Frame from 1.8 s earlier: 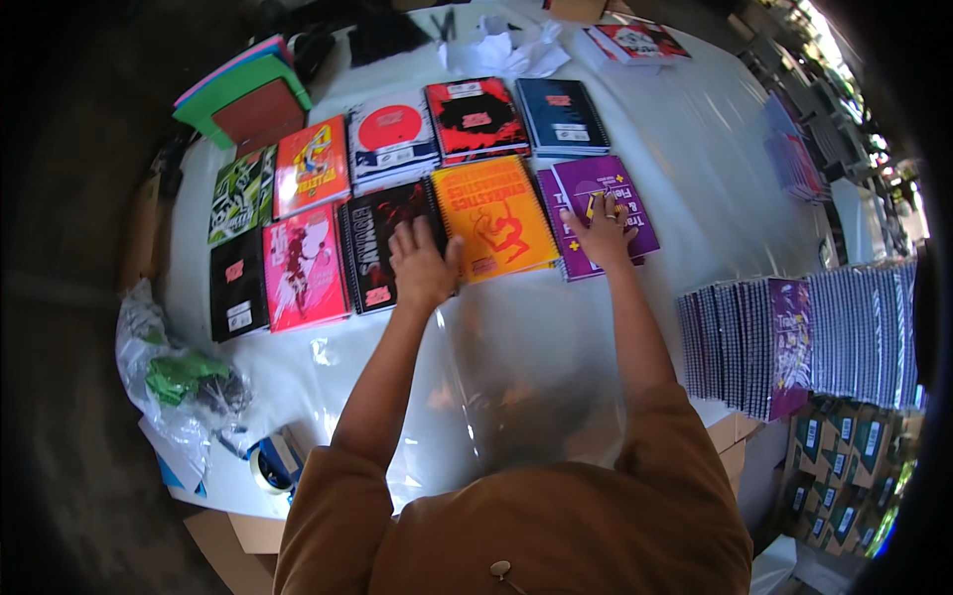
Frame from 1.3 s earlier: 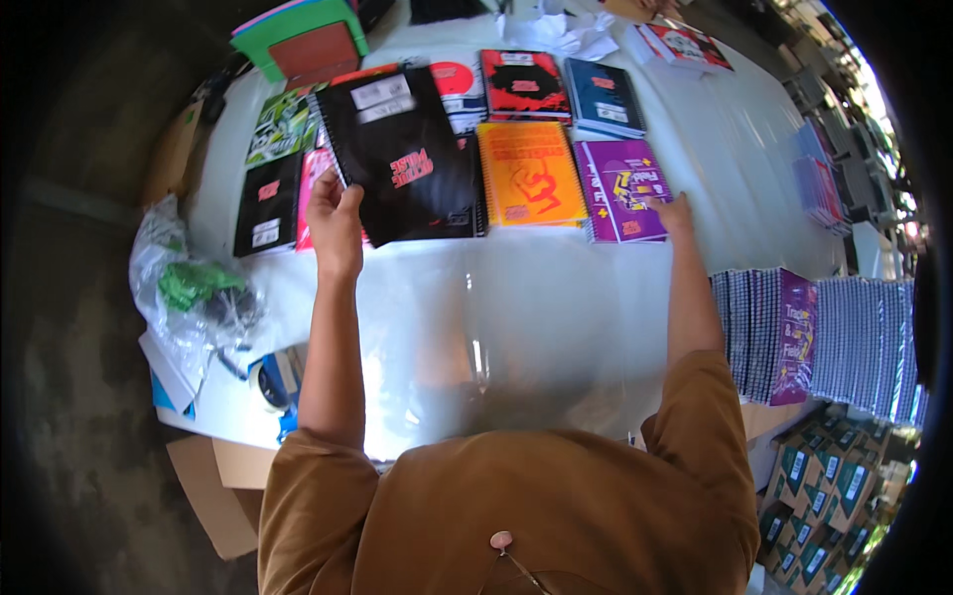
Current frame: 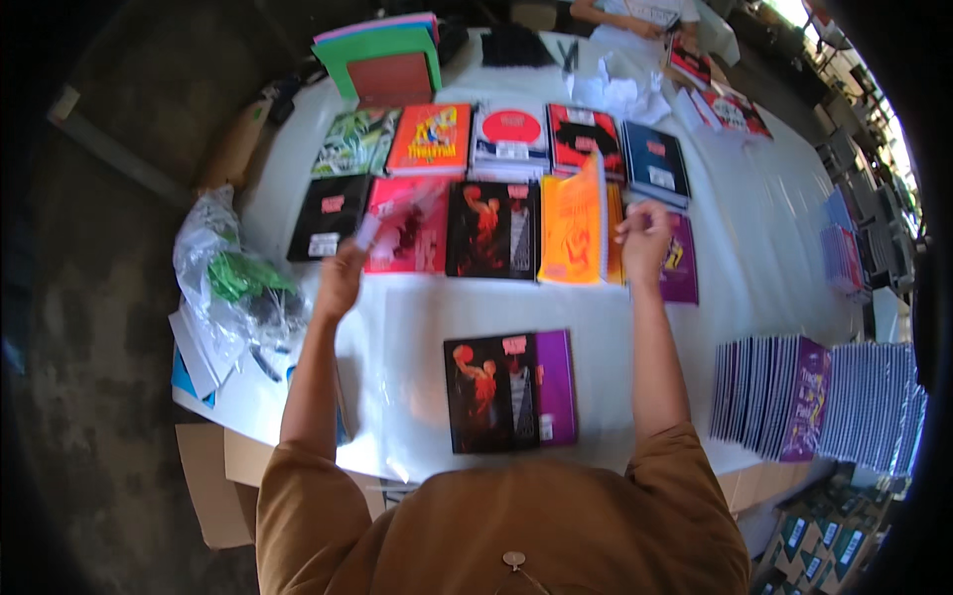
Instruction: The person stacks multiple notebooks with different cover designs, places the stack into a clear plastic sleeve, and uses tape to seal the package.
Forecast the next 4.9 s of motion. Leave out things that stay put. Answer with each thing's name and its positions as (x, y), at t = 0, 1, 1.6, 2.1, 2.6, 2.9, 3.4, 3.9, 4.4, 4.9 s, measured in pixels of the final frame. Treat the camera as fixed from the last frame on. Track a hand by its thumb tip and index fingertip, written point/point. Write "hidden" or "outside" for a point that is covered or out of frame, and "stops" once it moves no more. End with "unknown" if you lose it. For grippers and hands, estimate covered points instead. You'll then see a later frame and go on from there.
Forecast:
pink tennis notebook: (399, 216) (302, 319) (394, 343) (513, 377) (513, 377) (513, 377) (513, 377) (513, 377) (513, 377) hidden
yellow gymnastics notebook: (578, 219) (516, 269) (606, 354) (556, 327) stops
black jiu-jitsu notebook: (329, 217) (329, 217) (329, 217) (329, 217) (329, 217) (345, 216) (536, 398) (537, 389) stops
green soccer notebook: (357, 141) (357, 141) (357, 141) (357, 141) (357, 141) (357, 141) (357, 141) (377, 142) (353, 138) (517, 398)
white notebook with red circle: (509, 137) (509, 137) (509, 137) (509, 137) (509, 137) (509, 137) (509, 137) (527, 140) (530, 121) (644, 331)
left hand: (362, 254)/(364, 252) (280, 451)/(261, 421) (382, 446)/(363, 418) (470, 386)/(438, 357) (393, 248)/(365, 226) (359, 217)/(353, 223) (502, 323)/(495, 296) (365, 164)/(330, 143) (337, 135)/(313, 131) (478, 423)/(451, 433)
right hand: (620, 210)/(633, 206) (556, 272)/(534, 284) (651, 406)/(648, 401) (580, 383)/(588, 361) (575, 398)/(585, 374) (576, 397)/(588, 374) (571, 391)/(599, 357) (528, 163)/(552, 143) (549, 129)/(562, 121) (651, 330)/(645, 309)

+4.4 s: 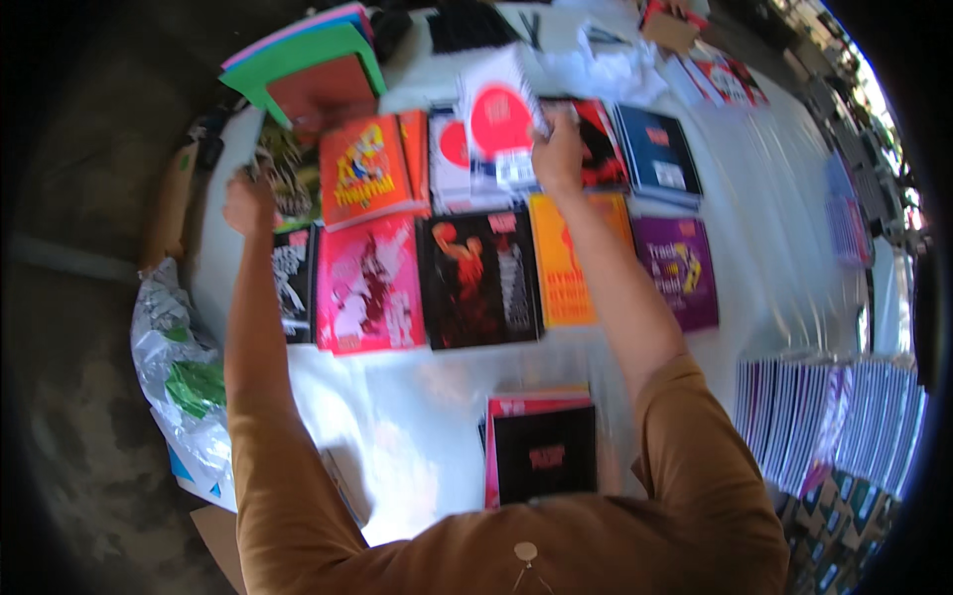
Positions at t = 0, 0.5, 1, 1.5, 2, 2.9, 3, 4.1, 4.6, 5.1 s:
green soccer notebook: (286, 171) (524, 449) (475, 450) (475, 450) (475, 450) hidden hidden hidden hidden hidden
white notebook with red circle: (503, 119) (669, 401) (534, 438) (534, 438) hidden hidden hidden hidden hidden hidden
orange volleyball notebook: (365, 168) (365, 168) (364, 163) (380, 142) (523, 469) (523, 469) (523, 469) hidden hidden hidden
red baseball notebook: (596, 141) (596, 141) (596, 141) (593, 142) (555, 420) (552, 475) (552, 475) hidden hidden hidden
dark blue notebook: (657, 152) (657, 152) (657, 152) (657, 152) (657, 152) (617, 334) (553, 458) (538, 524) (546, 511) (531, 460)
left hand: (266, 172)/(239, 172) (487, 486)/(460, 495) (400, 174)/(366, 164) (362, 223)/(368, 213) (458, 434)/(444, 391) (527, 455)/(496, 436) (527, 476)/(493, 457) (515, 565)/(480, 480) (525, 547)/(472, 475) (510, 496)/(494, 470)
right hand: (529, 128)/(545, 116) (679, 405)/(671, 373) (576, 206)/(578, 191) (574, 145)/(580, 143) (582, 450)/(592, 412) (670, 389)/(672, 392) (633, 499)/(661, 484) (563, 565)/(591, 487) (572, 558)/(602, 471) (552, 495)/(572, 462)

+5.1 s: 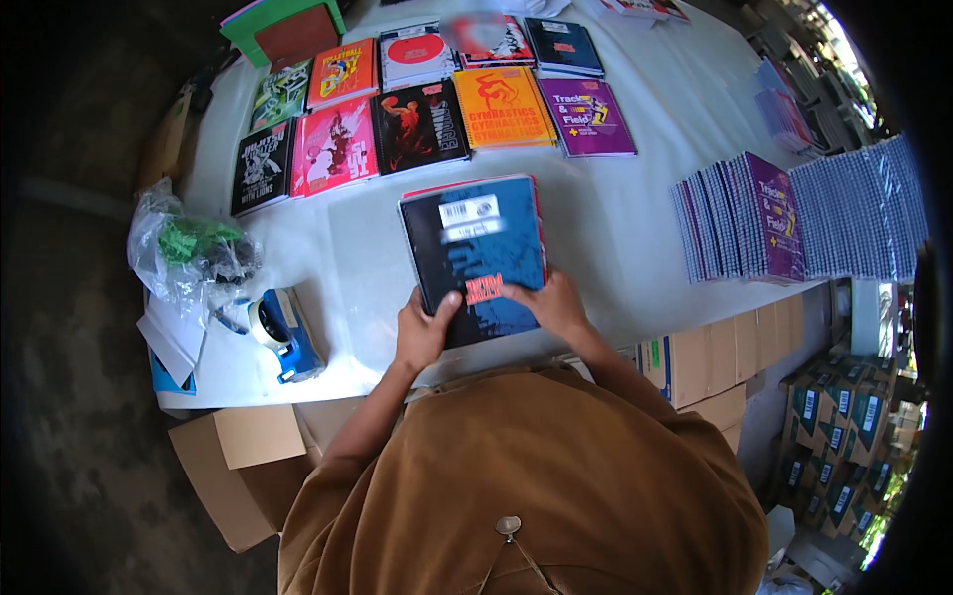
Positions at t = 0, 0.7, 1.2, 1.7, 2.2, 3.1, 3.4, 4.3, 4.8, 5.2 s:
clear plastic sleeve: (469, 268) (469, 268) (481, 268) (496, 270) (498, 272) (483, 277) (493, 290) (473, 288) (477, 289) (480, 285)
left hand: (457, 293)/(444, 288) (427, 286)/(419, 258) (399, 293)/(380, 279) (392, 287)/(401, 291) (390, 316)/(389, 325) (488, 287)/(489, 252) (458, 234)/(435, 204) (472, 275)/(456, 220) (518, 385)/(526, 354) (274, 356)/(280, 355)
right hand: (499, 290)/(519, 274) (523, 254)/(528, 230) (573, 266)/(582, 260) (591, 237)/(587, 236) (601, 247)/(602, 249) (486, 274)/(486, 283) (451, 275)/(449, 249) (460, 279)/(464, 276) (473, 281)/(485, 286) (473, 284)/(464, 263)

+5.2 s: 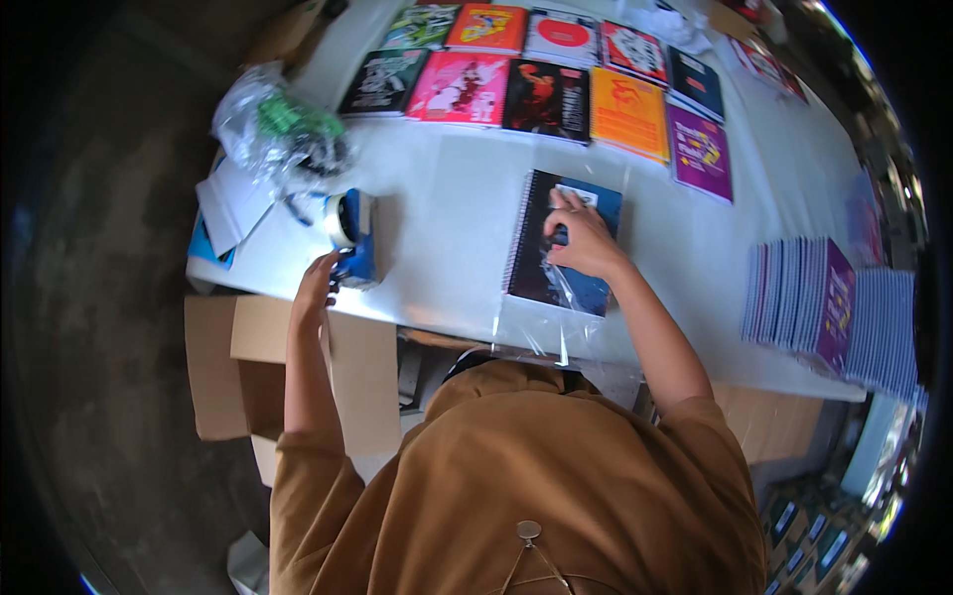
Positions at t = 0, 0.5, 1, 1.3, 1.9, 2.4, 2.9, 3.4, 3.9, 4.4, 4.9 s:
dark blue notebook: (564, 242) (563, 243) (562, 242) (554, 234) (568, 220) (565, 221) (576, 215) (567, 217) (576, 218) (581, 216) (567, 221)
clear plastic sleeve: (563, 260) (561, 264) (561, 260) (557, 250) (569, 246) (572, 233) (581, 233) (575, 228) (573, 235) (577, 231) (567, 228)
left hand: (332, 257)/(336, 260) (334, 304)/(341, 307) (541, 228)/(504, 207) (517, 209)/(491, 181) (519, 223)/(504, 188) (608, 274)/(587, 206) (577, 139)/(531, 79) (541, 265)/(563, 259) (348, 261)/(353, 271) (337, 234)/(359, 240) (555, 249)/(549, 281)
right hand: (553, 260)/(552, 237) (553, 258)/(562, 193) (540, 259)/(566, 178) (574, 215)/(621, 194) (612, 213)/(637, 196) (612, 215)/(645, 193) (577, 249)/(570, 215) (590, 248)/(586, 238) (596, 245)/(592, 251) (600, 248)/(595, 253) (590, 262)/(584, 219)

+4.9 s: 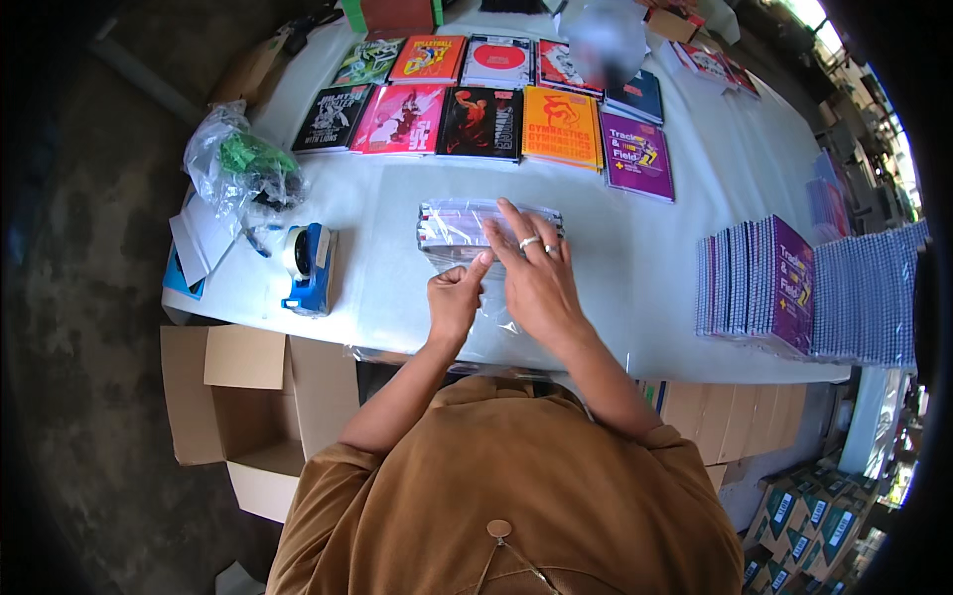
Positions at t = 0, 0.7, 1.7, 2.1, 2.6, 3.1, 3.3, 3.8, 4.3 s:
dark blue notebook: (488, 232) (460, 237) (463, 238) (469, 225) (482, 236) (463, 241) (464, 244) (460, 241) (464, 249)
clear plastic sleeve: (488, 238) (458, 257) (469, 233) (476, 222) (491, 236) (463, 244) stops
left hand: (483, 261)/(481, 291) (442, 255)/(402, 205) (431, 259)/(429, 235) (474, 259)/(446, 202) (459, 224)/(471, 213) (319, 280)/(309, 273) (289, 285)/(294, 289) (269, 309)/(271, 316) (468, 285)/(463, 319)
right hand: (509, 267)/(496, 226) (489, 259)/(509, 202) (460, 212)/(474, 161) (460, 260)/(470, 217) (473, 255)/(473, 226) (480, 271)/(478, 274) (485, 271)/(480, 276) (478, 268)/(482, 277) (474, 283)/(462, 256)

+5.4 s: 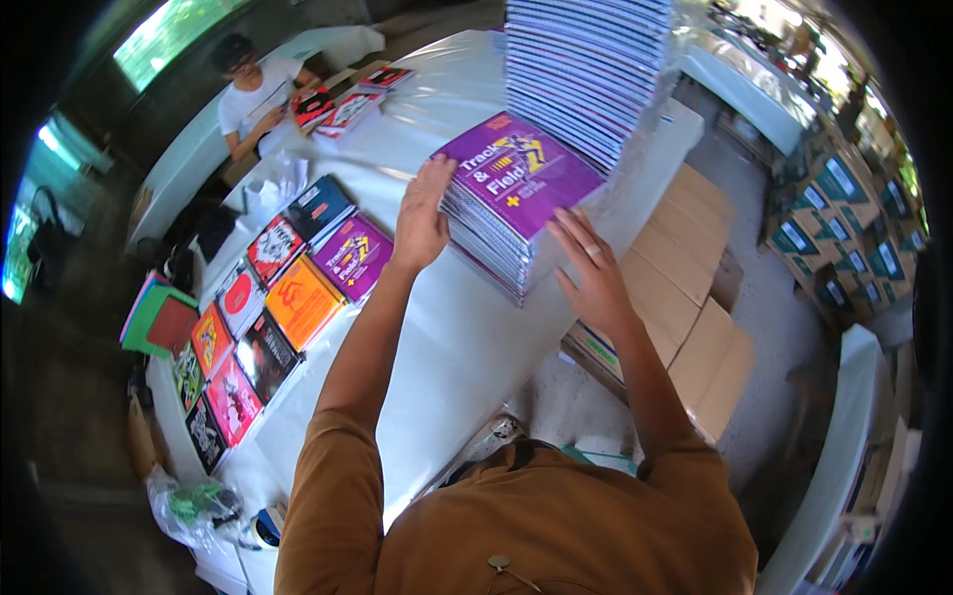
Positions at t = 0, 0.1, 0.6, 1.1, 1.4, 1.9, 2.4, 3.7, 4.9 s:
purple Track & Field notebook: (353, 256) (353, 256) (338, 236) (407, 291) (349, 368) (389, 402) stops
yellow gymnastics notebook: (302, 299) (302, 299) (302, 299) (299, 298) (235, 304) (225, 430) stops
pink tennis notebook: (232, 399) (232, 399) (232, 399) (232, 399) (232, 399) (232, 399) (233, 397) (329, 413) hidden
black basketball notebook: (265, 354) (265, 354) (265, 354) (265, 354) (265, 354) (265, 354) (280, 330) (293, 267) (372, 445)
black jiu-jitsu notebook: (204, 434) (204, 434) (204, 434) (204, 434) (204, 434) (204, 434) (204, 434) (350, 460) (343, 479)
white notebook with red circle: (240, 296) (240, 296) (240, 296) (240, 296) (240, 296) (240, 296) (240, 296) (240, 296) (252, 272)
left hand: (432, 210)/(444, 162) (399, 218)/(390, 181) (335, 256)/(339, 260) (330, 321)/(319, 300) (241, 332)/(240, 324) (297, 442)/(280, 428) (240, 397)/(233, 399) (344, 468)/(317, 462) (207, 357)/(200, 360)
right hand: (567, 270)/(557, 229) (573, 297)/(571, 262) (503, 346)/(494, 327) (451, 316)/(442, 298) (379, 394)/(373, 377) (301, 373)/(303, 362) (270, 355)/(277, 323) (338, 302)/(318, 270) (244, 311)/(255, 279)

